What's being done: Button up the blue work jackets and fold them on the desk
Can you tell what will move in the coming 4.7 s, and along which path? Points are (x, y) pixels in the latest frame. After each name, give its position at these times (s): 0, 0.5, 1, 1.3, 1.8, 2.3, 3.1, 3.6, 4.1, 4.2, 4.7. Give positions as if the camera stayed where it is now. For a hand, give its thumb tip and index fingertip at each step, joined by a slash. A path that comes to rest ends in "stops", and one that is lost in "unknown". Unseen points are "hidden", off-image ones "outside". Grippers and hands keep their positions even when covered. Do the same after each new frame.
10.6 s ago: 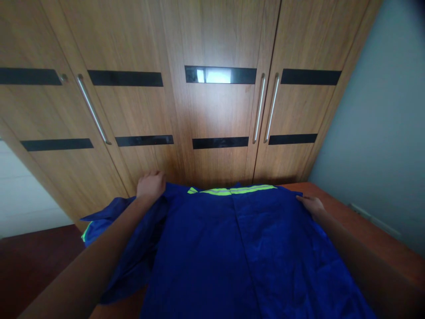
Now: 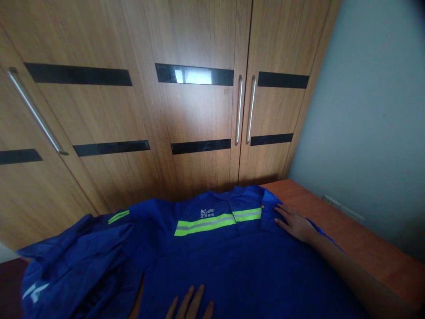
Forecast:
right hand: (276, 219)/(274, 208) (262, 210)/(262, 202) (264, 217)/(267, 208) (267, 222)/(270, 213) (268, 221)/(269, 213) (268, 221)/(269, 213) (268, 221)/(269, 212) (270, 220)/(269, 216) (267, 209)/(266, 203) (268, 204)/(267, 202) (259, 189)/(258, 190)

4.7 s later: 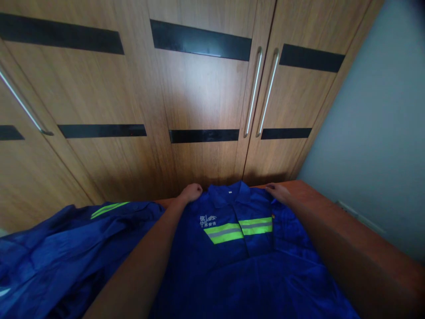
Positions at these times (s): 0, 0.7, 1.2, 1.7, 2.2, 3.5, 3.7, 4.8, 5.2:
blue work jacket with reflective stripe: (243, 264) (244, 263) (245, 262) (243, 263) (257, 290) (255, 291) (259, 298) (258, 291) (258, 290)
left hand: (206, 193)/(205, 190) (206, 189)/(205, 186) (216, 190)/(214, 188) (211, 190)/(208, 192) (216, 213)/(217, 211) outside/(217, 318) outside outside/(266, 302) (248, 275)/(244, 242)
right hand: (266, 189)/(264, 190) (268, 188)/(264, 188) (248, 190)/(247, 188) (252, 188)/(255, 189) (293, 202)/(293, 202) (326, 302)/(305, 291) (338, 306)/(316, 292) (285, 300)/(276, 262) (252, 261)/(242, 238)

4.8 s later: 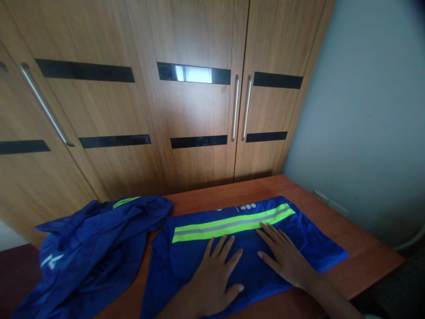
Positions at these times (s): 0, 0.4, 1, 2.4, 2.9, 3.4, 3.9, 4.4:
blue work jacket with reflective stripe: (240, 250) (240, 249) (240, 249) (236, 253) (237, 254) (235, 258) (230, 255) (222, 259)
left hand: (241, 293)/(244, 252) (233, 240)/(231, 220) (216, 242)/(208, 221) (263, 283)/(255, 245) (268, 306)/(253, 244) (261, 279)/(247, 236) (264, 269)/(248, 223) (275, 313)/(265, 278)
right hand: (260, 254)/(255, 232) (237, 232)/(230, 218) (270, 213)/(272, 202) (294, 219)/(293, 222) (294, 209)/(286, 204) (270, 196)/(264, 190) (252, 206)/(249, 200) (239, 202)/(236, 196)

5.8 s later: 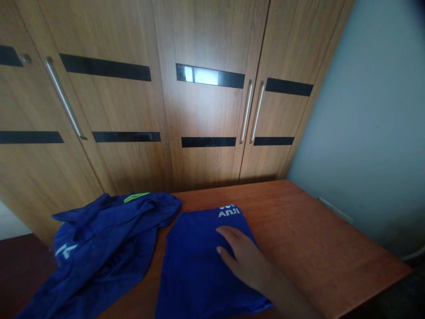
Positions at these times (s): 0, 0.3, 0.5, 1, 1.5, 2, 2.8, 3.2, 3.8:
blue work jacket with reflective stripe: (209, 257) (212, 257) (215, 257) (217, 257) (219, 252) (223, 250) (253, 222) (266, 207) (269, 204)
right hand: (219, 250)/(215, 232) (238, 266)/(233, 243) (242, 262)/(238, 238) (230, 241)/(231, 223) (227, 226)/(229, 209) (231, 255)/(233, 232) (261, 222)/(259, 209) (272, 208)/(270, 200) (274, 206)/(272, 198)

